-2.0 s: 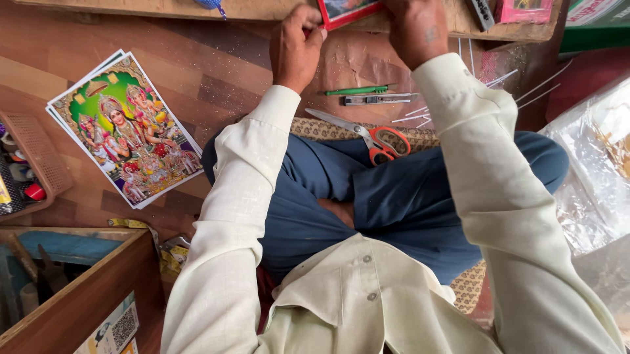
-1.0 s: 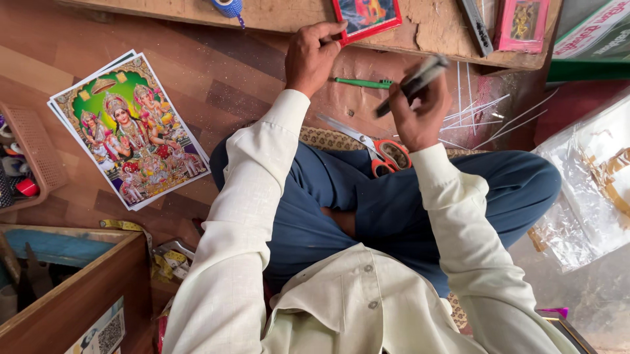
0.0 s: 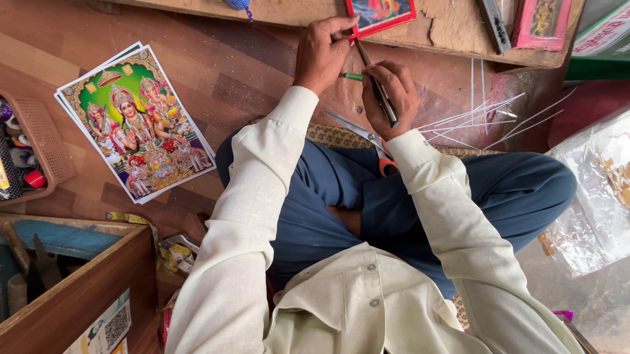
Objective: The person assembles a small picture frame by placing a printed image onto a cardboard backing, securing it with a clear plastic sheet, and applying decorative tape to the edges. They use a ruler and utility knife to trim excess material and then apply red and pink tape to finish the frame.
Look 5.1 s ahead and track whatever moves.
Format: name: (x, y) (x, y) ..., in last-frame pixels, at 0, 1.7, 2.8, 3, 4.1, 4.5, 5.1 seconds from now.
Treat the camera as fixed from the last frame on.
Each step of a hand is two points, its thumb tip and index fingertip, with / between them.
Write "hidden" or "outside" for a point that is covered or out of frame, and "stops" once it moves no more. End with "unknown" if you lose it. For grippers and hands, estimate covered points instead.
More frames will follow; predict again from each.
small red-edged picture frame: (381, 12) outside outside (384, 35) (407, 27) (399, 43) outside
black and silver utility knife: (378, 87) (378, 111) stops
left hand: (345, 38)/(355, 15) outside outside outside (377, 39)/(376, 14) outside/(359, 3) outside
right hand: (366, 75)/(370, 68) (358, 34)/(379, 20) (376, 65)/(412, 8) (390, 82)/(412, 35) outside/(454, 0) (447, 20)/(443, 12) outside

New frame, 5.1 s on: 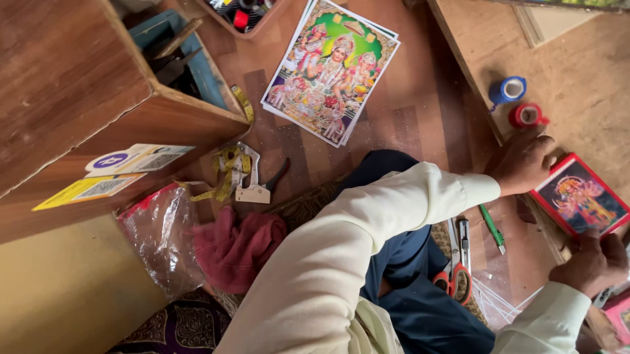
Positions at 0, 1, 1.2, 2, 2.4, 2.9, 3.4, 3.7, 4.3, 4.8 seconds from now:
stack of deity prints: (332, 71) (332, 71) (332, 71) (332, 71) (332, 71) (332, 71) (335, 77) (344, 79) (352, 90) (352, 90)
brown plastic basket of tape rolls: (241, 12) (241, 12) (241, 12) outside (278, 1) (254, 15) (270, 30) (270, 30) (270, 21) (265, 34)
left hand: (563, 152)/(563, 135) outside outside outside outside (303, 31)/outside (329, 77)/(318, 56) (328, 91)/(288, 68) (311, 56)/(288, 34) (282, 86)/(284, 72)
right hand: (594, 234)/(593, 233) (485, 261)/(493, 260) (485, 264)/(494, 263) (486, 262)/(496, 261) (487, 261)/(497, 261) (484, 259)/(493, 258) stops

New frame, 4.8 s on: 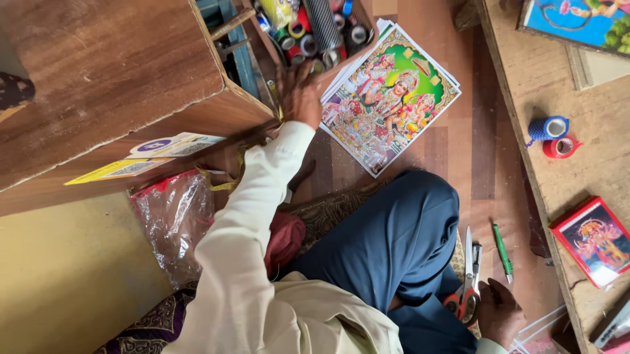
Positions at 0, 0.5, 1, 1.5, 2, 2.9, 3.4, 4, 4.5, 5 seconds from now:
small red-edged picture frame: (596, 242) (596, 242) (596, 242) (596, 242) (596, 242) (596, 242) (591, 238) (505, 346) outside outside
black dotted tape pack with yellow and pink ANKIT label: (321, 22) outside (291, 15) (285, 25) (288, 30) (300, 37) (305, 42) stops
left hand: (314, 86)/(319, 72) (351, 37)/outside (301, 47)/(287, 18) (276, 38)/(257, 31) (271, 39)/(262, 33) (293, 54)/(269, 37) (513, 209)/(529, 189) (561, 319)/(552, 314) (553, 341)/(542, 330) outside/(540, 347)
right hand: (483, 285)/(490, 284) (483, 281)/(493, 281) (482, 284)/(491, 284) (483, 284)/(489, 284) (483, 285)/(491, 285) (493, 289)/(534, 289) (546, 251)/(616, 218) outside/(498, 288) outside/(475, 299) outside/(478, 309)

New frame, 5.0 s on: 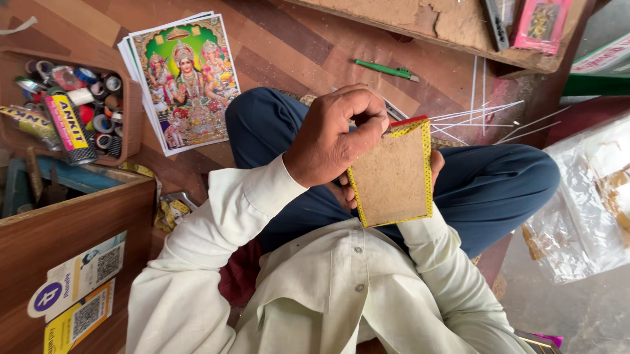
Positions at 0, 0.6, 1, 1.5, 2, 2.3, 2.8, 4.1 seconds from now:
small red-edged picture frame: (391, 172) (392, 184) (391, 177) (390, 184) (389, 182) (391, 181) (387, 185) (388, 177)
left hand: (380, 121)/(375, 122) (381, 135)/(377, 135) (371, 136)/(368, 139) (374, 144)/(374, 151) (377, 141)/(373, 142) (377, 136)/(370, 136) (400, 138)/(391, 133) (402, 136)/(396, 129)
right hand: (445, 146)/(362, 139) (431, 152)/(357, 150) (434, 151)/(357, 151) (440, 157)/(357, 164) (426, 154)/(352, 157) (427, 154)/(355, 156) (421, 156)/(350, 152) (429, 152)/(363, 137)

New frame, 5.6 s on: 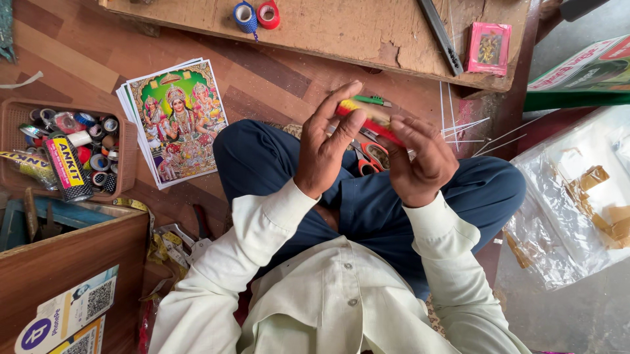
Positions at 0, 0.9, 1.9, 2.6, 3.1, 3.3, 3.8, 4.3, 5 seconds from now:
small red-edged picture frame: (376, 123) (365, 163) (352, 139) (349, 138) (353, 140) (350, 138) (345, 134) (345, 133) (404, 131)
left hand: (359, 114)/(357, 89) (349, 113)/(353, 103) (325, 94)/(332, 99) (358, 115)/(340, 90) (354, 132)/(340, 97) (352, 132)/(337, 101) (341, 121)/(332, 101) (343, 121)/(330, 98) (432, 150)/(400, 77)
right hand: (386, 133)/(399, 124) (407, 113)/(395, 116) (379, 153)/(371, 141) (357, 169)/(368, 149) (363, 184)/(370, 160) (357, 182)/(367, 159) (356, 178)/(371, 155) (357, 178)/(371, 154) (399, 183)/(406, 159)

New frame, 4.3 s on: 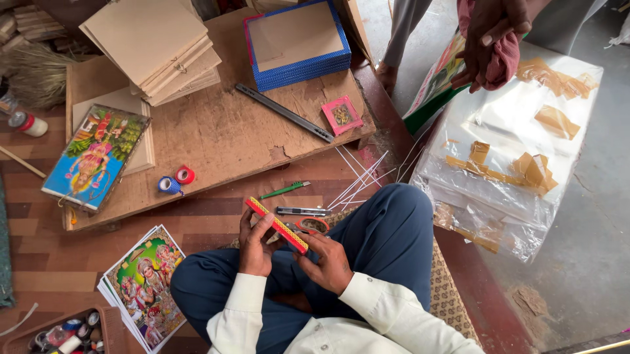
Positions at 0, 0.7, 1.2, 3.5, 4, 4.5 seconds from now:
small red-edged picture frame: (277, 225) (311, 201) (294, 220) (262, 150) stops
left hand: (266, 218)/(255, 205) (331, 205)/(275, 170) (250, 212)/(258, 211) unknown
right hand: (296, 257)/(295, 232) (326, 243)/(323, 221) (326, 220)/(320, 216) (313, 226)/(313, 221) stops

